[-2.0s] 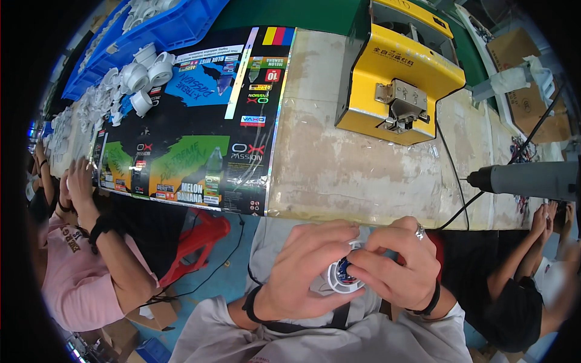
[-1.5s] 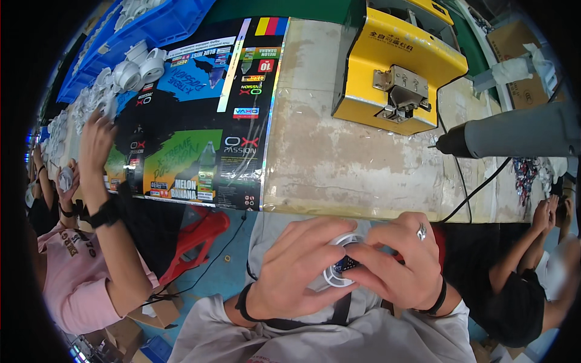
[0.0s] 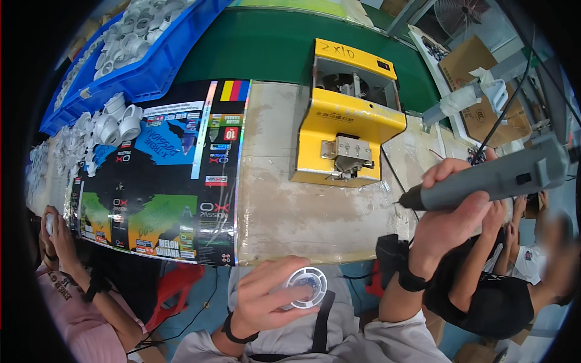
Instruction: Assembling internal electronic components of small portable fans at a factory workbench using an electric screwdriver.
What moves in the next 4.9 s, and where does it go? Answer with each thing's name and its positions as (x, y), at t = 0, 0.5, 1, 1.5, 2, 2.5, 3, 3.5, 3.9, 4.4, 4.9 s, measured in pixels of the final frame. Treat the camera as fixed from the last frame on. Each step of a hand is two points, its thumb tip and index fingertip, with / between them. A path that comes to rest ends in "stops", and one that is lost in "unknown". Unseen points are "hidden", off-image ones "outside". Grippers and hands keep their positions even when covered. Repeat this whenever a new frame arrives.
white round fan housing with blue circuit board: (306, 287) (285, 273) (294, 274) (296, 277) (298, 278) (300, 280) (302, 286) (301, 288) (296, 287) (296, 281) (299, 283)
grey electric screwdriver: (486, 180) (448, 141) (424, 287) (410, 293) (416, 302) (454, 278) (436, 301) (460, 50) (473, 131) (441, 137) (439, 296)
left hand: (316, 308)/(306, 289) (304, 297)/(290, 276) (315, 295)/(300, 275) (314, 297)/(305, 277) (314, 298)/(304, 279) (317, 299)/(307, 281) (321, 310)/(309, 286) (318, 306)/(307, 283) (314, 303)/(305, 282) (316, 301)/(303, 278) (320, 300)/(308, 281)
right hand: (489, 201)/(486, 151) (449, 174)/(414, 102) (459, 339)/(448, 220) (440, 353)/(427, 244) (446, 331)/(436, 213) (495, 311)/(493, 188) (509, 336)/(522, 219) (491, 49)/(448, 24) (509, 166)/(450, 78) (465, 181)/(405, 105) (480, 316)/(439, 236)

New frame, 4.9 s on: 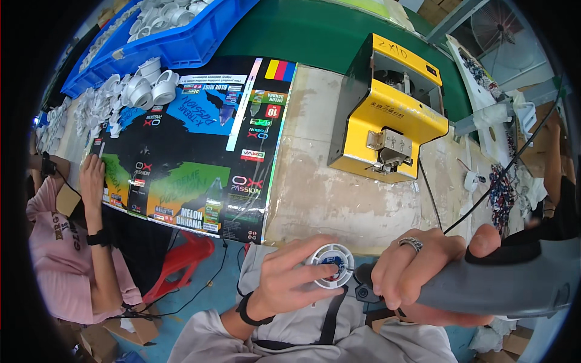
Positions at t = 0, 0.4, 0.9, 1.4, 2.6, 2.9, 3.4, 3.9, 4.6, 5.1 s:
white round fan housing with blue circuit board: (331, 266) (330, 270) (337, 267) (212, 179) (167, 134) stops
white round fan housing with blue circuit board: hidden hidden hidden hidden (367, 324) (349, 279) (340, 284) (336, 290) (334, 291) (336, 281)
grey electric screwdriver: (472, 283) (455, 278) (502, 271) (488, 214) stops
left hand: (341, 289)/(334, 267) (338, 289)/(331, 271) (342, 287)/(338, 263) (224, 195)/(206, 171) (347, 318)/(368, 290) (345, 301)/(353, 244) (348, 308)/(350, 255) (349, 310)/(348, 262) (348, 305)/(345, 263) (342, 294)/(345, 263)
right hand: (500, 309)/(479, 226) (428, 295)/(440, 251) (514, 311)/(523, 221) (494, 195)/(500, 184) (388, 334)/(388, 329) (359, 327)/(355, 325) (373, 308)/(352, 309) (352, 310)/(356, 304) (337, 303)/(343, 281) (337, 292)/(347, 274)

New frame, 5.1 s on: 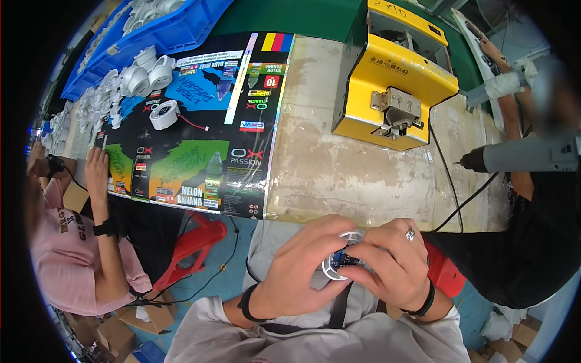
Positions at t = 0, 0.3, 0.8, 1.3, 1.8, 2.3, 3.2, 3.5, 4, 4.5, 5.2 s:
white round fan housing with blue circuit board: (343, 257) (343, 257) (337, 254) (334, 257) (332, 258) (334, 245) (307, 222) (320, 225) (323, 234) (335, 238) (135, 128)
grey electric screwdriver: (525, 155) (525, 155) (525, 155) (525, 155) (525, 155) (525, 155) (513, 135) (493, 257) (459, 247) (519, 247) (538, 152)
left hand: (351, 272)/(352, 236) (349, 272)/(346, 243) (351, 273)/(333, 252) (346, 272)/(336, 256) (342, 274)/(336, 257) (341, 271)/(331, 248) (321, 248)/(309, 225) (340, 253)/(327, 228) (343, 258)/(329, 236) (348, 265)/(340, 234) (151, 167)/(112, 146)
right hand: (345, 270)/(355, 249) (342, 268)/(354, 245) (336, 271)/(349, 243) (336, 270)/(345, 246) (336, 269)/(342, 247) (526, 199)/(555, 209) (547, 166)/(483, 67) (544, 304)/(539, 128) (499, 309)/(495, 155) (534, 307)/(547, 184) (404, 239)/(417, 226)

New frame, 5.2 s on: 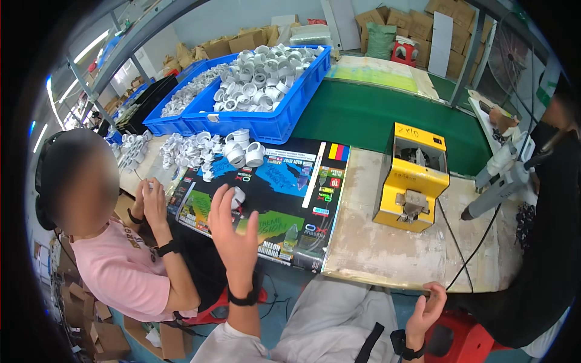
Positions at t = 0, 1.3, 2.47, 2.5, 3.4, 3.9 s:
grey electric screwdriver: (497, 190) (497, 190) (497, 190) (497, 190) (479, 160) (485, 166)
right hand: (421, 296)/(431, 285) (343, 330)/(340, 319) (486, 258)/(494, 251) (488, 259)/(495, 253) (481, 159)/(471, 129) (503, 224)/(511, 194)

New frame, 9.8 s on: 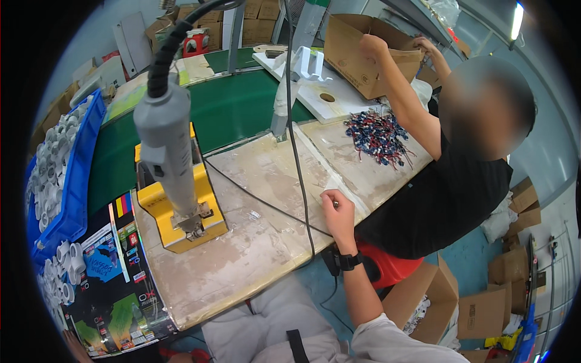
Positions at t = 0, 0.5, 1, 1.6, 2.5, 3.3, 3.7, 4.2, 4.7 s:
right hand: (324, 197)/(323, 197) (325, 195)/(324, 196) (328, 195)/(327, 195) (218, 318)/(207, 288) (257, 344)/(237, 340) (252, 153)/(241, 150) (235, 110)/(227, 111) (216, 146)/(211, 128) (224, 141)/(216, 128)

